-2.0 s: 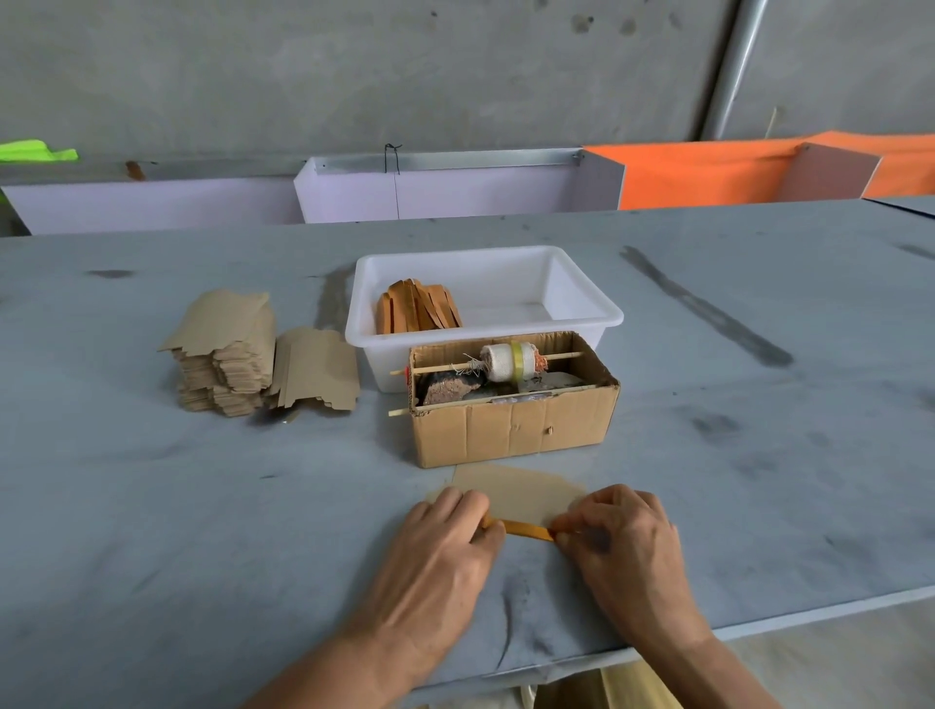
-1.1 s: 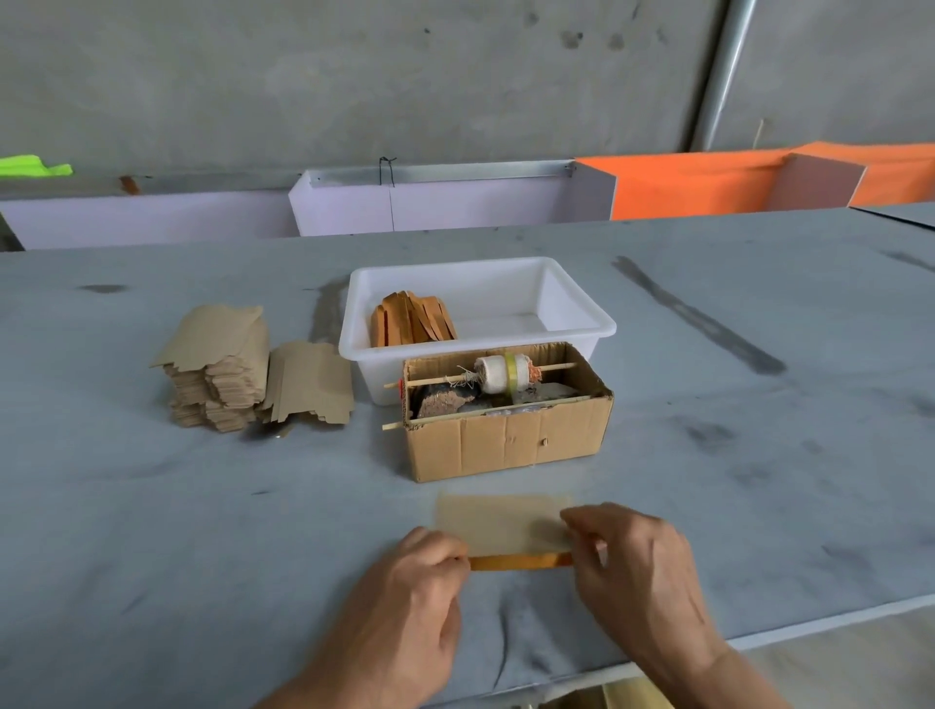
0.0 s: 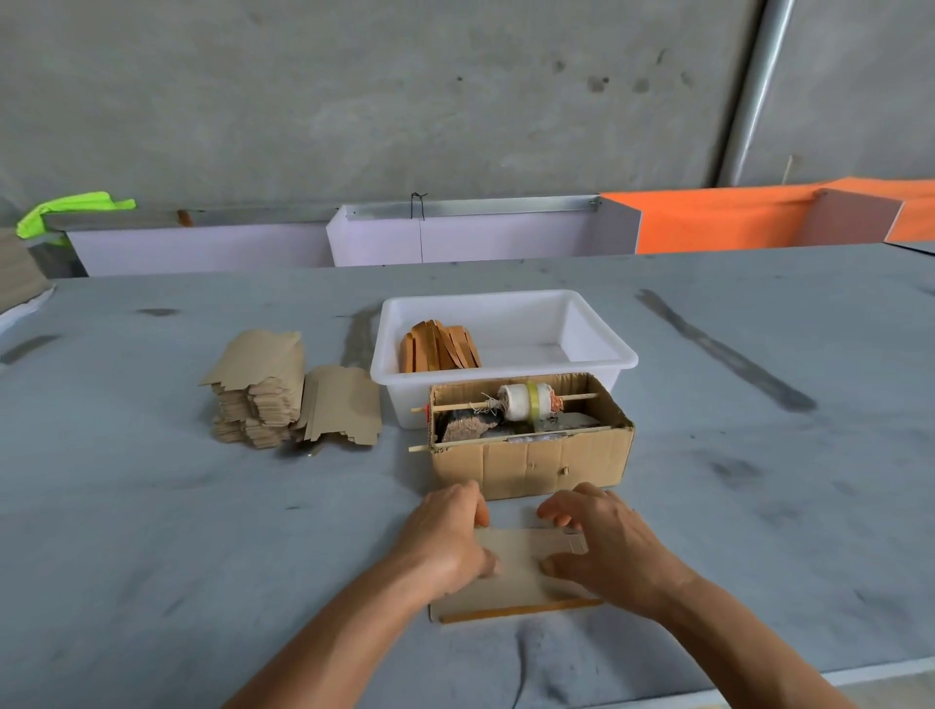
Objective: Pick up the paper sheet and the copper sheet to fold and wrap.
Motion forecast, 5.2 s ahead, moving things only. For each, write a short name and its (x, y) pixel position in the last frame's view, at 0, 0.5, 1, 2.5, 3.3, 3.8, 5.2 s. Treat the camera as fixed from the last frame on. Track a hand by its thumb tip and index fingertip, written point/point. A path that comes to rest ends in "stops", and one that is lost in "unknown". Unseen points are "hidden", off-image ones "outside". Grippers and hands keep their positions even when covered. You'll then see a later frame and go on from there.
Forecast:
copper foil paper sheet with brown back: (514, 575) (501, 531) (509, 530) (490, 560) (499, 540) (505, 515) (520, 433)
left hand: (504, 554)/(487, 513) (489, 496)/(494, 492) (494, 502)/(504, 484) (503, 507)/(501, 512) (473, 490)/(473, 497) (459, 481)/(469, 462) (473, 431)/(481, 439)
right hand: (534, 557)/(527, 506) (534, 498)/(536, 496) (539, 495)/(535, 490) (508, 513)/(512, 518) (524, 491)/(527, 500) (543, 478)/(529, 462) (560, 449)/(545, 460)

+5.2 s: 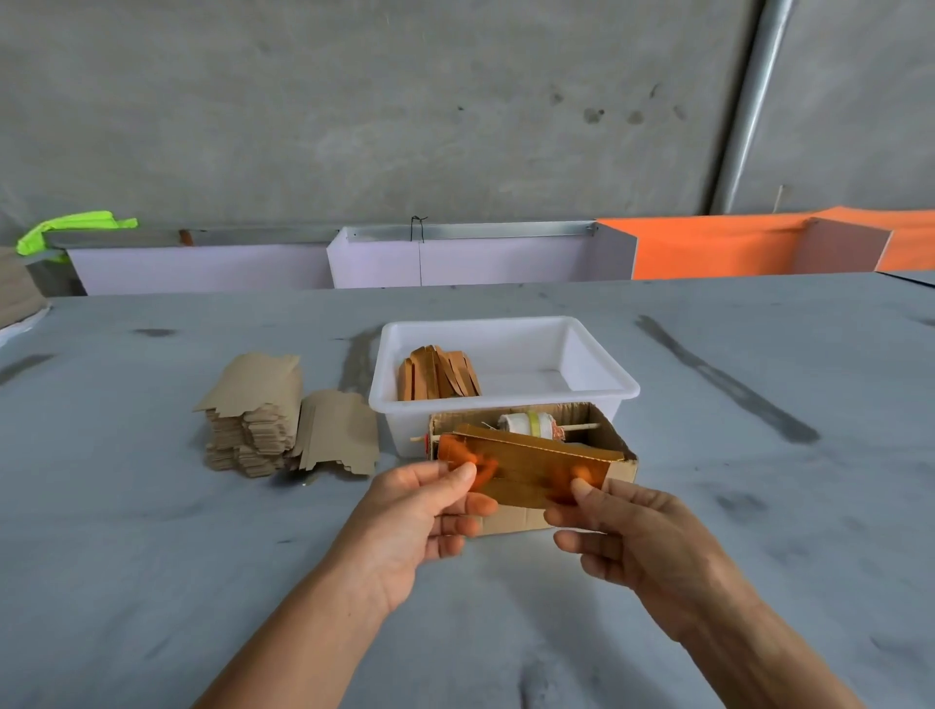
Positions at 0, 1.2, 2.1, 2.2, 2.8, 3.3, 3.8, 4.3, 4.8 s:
copper foil paper sheet with brown back: (526, 468) (515, 469) (509, 475) (509, 474) (520, 486) (522, 492) (523, 499) (545, 518) (524, 508)
left hand: (478, 465)/(486, 473) (487, 492)/(483, 487) (483, 500)/(476, 475) (481, 496)/(461, 467) (513, 504)/(491, 474) (511, 507)/(487, 489) (480, 508)/(482, 506) (511, 521)/(523, 533) (529, 542)/(526, 522)
right hand: (567, 485)/(552, 496) (551, 494)/(570, 506) (548, 490)/(579, 460) (549, 487)/(594, 447) (515, 512)/(537, 488) (538, 500)/(547, 509) (569, 498)/(558, 511) (549, 532)/(536, 495) (540, 542)/(522, 533)

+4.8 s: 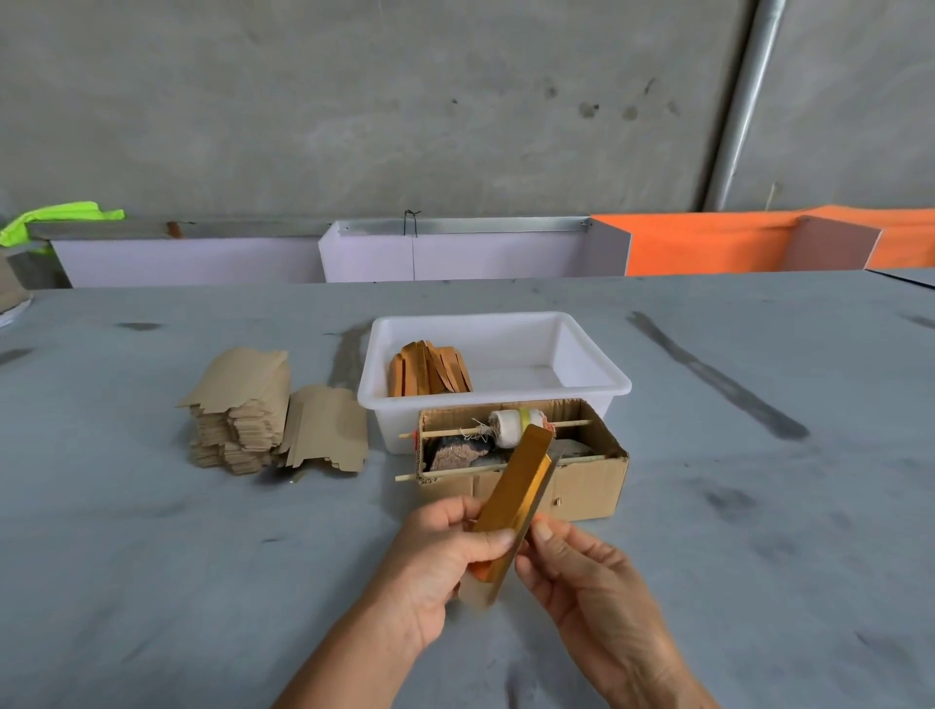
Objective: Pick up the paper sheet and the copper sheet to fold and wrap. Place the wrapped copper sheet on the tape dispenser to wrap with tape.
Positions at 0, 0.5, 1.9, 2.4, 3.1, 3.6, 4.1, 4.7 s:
copper foil paper sheet with brown back: (511, 504) (526, 501) (471, 503) (472, 506) (475, 507) (499, 495) stops
left hand: (517, 539)/(514, 519) (522, 529)/(527, 515) (469, 518)/(460, 509) (471, 522)/(457, 513) (472, 523)/(457, 514) (496, 502)/(486, 503) (495, 493)/(490, 497) (498, 494)/(496, 501)
right hand: (527, 539)/(509, 529) (515, 517)/(520, 532) (545, 433)/(539, 429) (524, 446)/(526, 464) (520, 445)/(531, 461) (541, 438)/(523, 426) (540, 439)/(528, 413) (547, 479)/(569, 455)

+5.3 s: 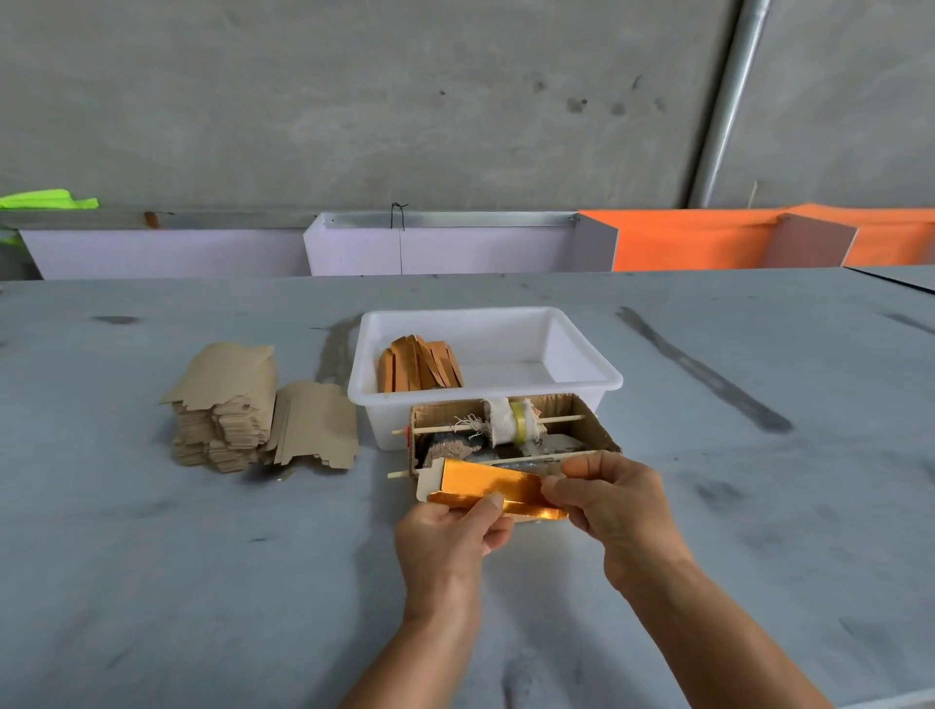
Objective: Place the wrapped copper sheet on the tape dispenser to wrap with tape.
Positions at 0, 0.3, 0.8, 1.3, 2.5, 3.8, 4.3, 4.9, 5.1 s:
copper foil paper sheet with brown back: (494, 490) (487, 502) (473, 505) (490, 498) (473, 520) (464, 525) (467, 525) stops
left hand: (499, 495)/(490, 503) (489, 511)/(482, 520) (473, 514)/(467, 510) (491, 511)/(492, 508) (486, 529)/(485, 534) (483, 533)/(484, 541) (487, 533)/(489, 536) (496, 540)/(490, 538) (496, 546)/(486, 539)
right hand: (538, 490)/(556, 478) (545, 488)/(555, 482) (555, 500)/(562, 490) (504, 528)/(521, 530) (491, 542)/(507, 527) (486, 567)/(492, 528) (490, 571)/(494, 529) (497, 574)/(498, 532) (490, 571)/(497, 530)

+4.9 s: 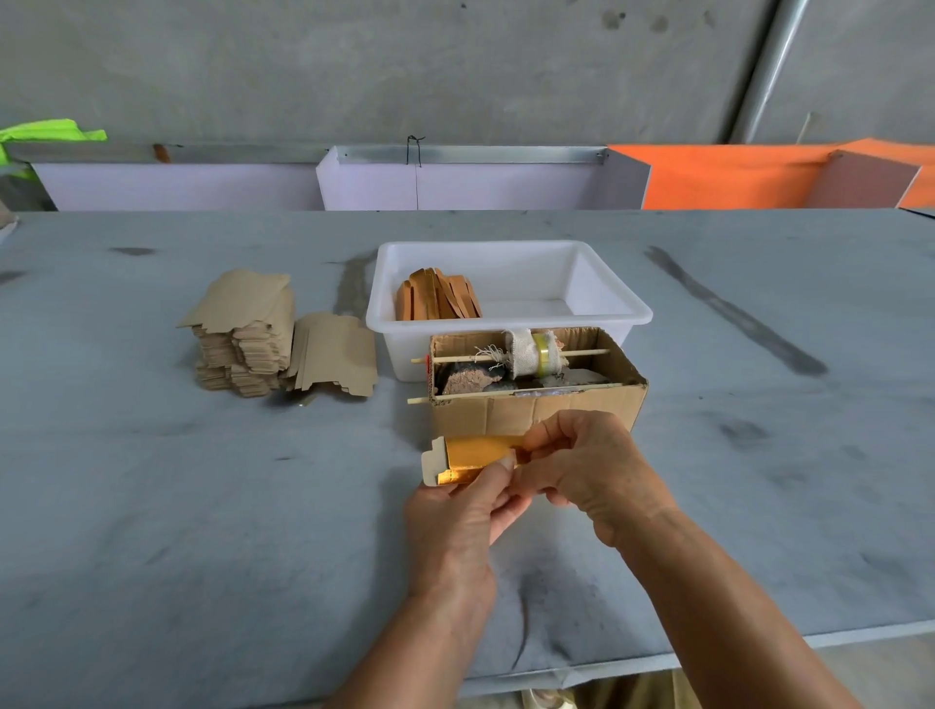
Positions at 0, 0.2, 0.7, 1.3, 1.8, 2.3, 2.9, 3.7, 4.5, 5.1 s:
copper foil paper sheet with brown back: (486, 453) (487, 457) (485, 452) (496, 431) (507, 425) (527, 433) (539, 438) (534, 415) (478, 360) (433, 259)
left hand: (515, 465)/(509, 462) (514, 471)/(505, 464) (511, 453)/(504, 461) (496, 433)/(486, 436) (499, 420)/(483, 428) (521, 433)/(497, 436) (509, 449)/(494, 448) (483, 429)/(484, 416) (479, 349)/(466, 350) (424, 287)/(413, 266)
right hand: (515, 496)/(518, 457) (509, 493)/(517, 454) (505, 485)/(514, 449) (501, 458)/(544, 429) (502, 454)/(549, 421) (524, 457)/(532, 445) (533, 439)/(541, 441) (567, 400)/(575, 402) (484, 378)/(484, 380) (444, 286)/(445, 274)

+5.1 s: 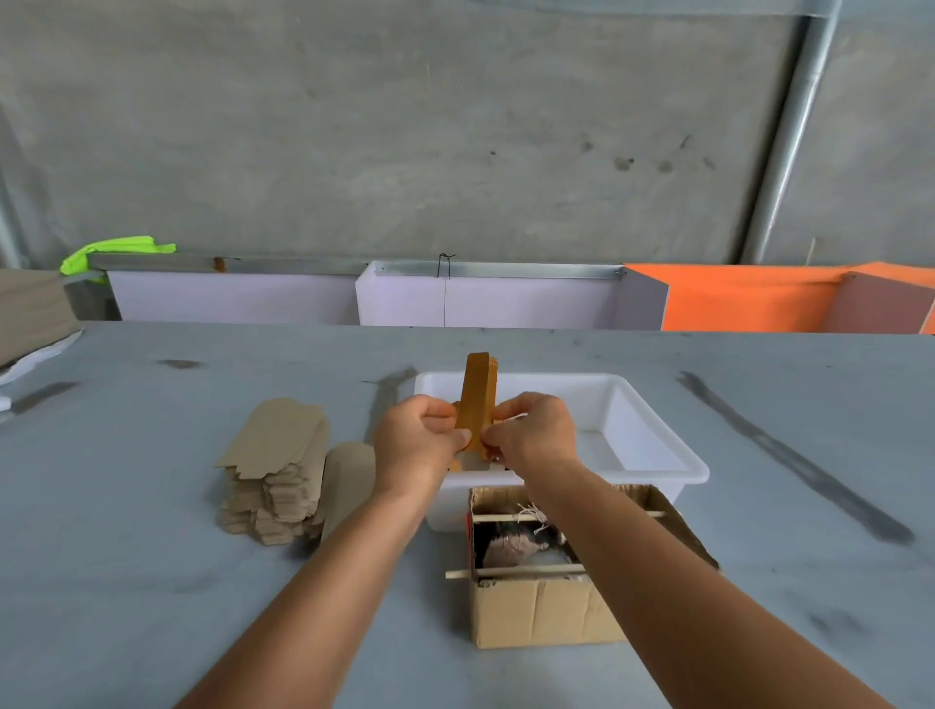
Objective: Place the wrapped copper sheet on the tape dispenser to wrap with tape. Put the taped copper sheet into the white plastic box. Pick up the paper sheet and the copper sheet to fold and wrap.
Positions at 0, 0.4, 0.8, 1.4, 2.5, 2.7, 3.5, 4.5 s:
copper foil paper sheet with brown back: (476, 405) (457, 419) (431, 428) (443, 425) stops
copper foil paper sheet with brown back: (348, 479) (348, 479) (348, 479) (371, 478) (397, 439) (450, 499) (568, 658) (569, 677)
left hand: (465, 431)/(456, 410) (424, 425)/(449, 409) (394, 450)/(420, 423) (276, 512)/(302, 469) (335, 462)/(314, 447) (374, 457)/(354, 449) outside (530, 691)/outside
right hand: (485, 430)/(488, 419) (477, 432)/(469, 429) (448, 423)/(432, 431) (356, 538)/(353, 513) (421, 434)/(417, 450) (485, 488)/(498, 514) (639, 694)/(634, 704) outside

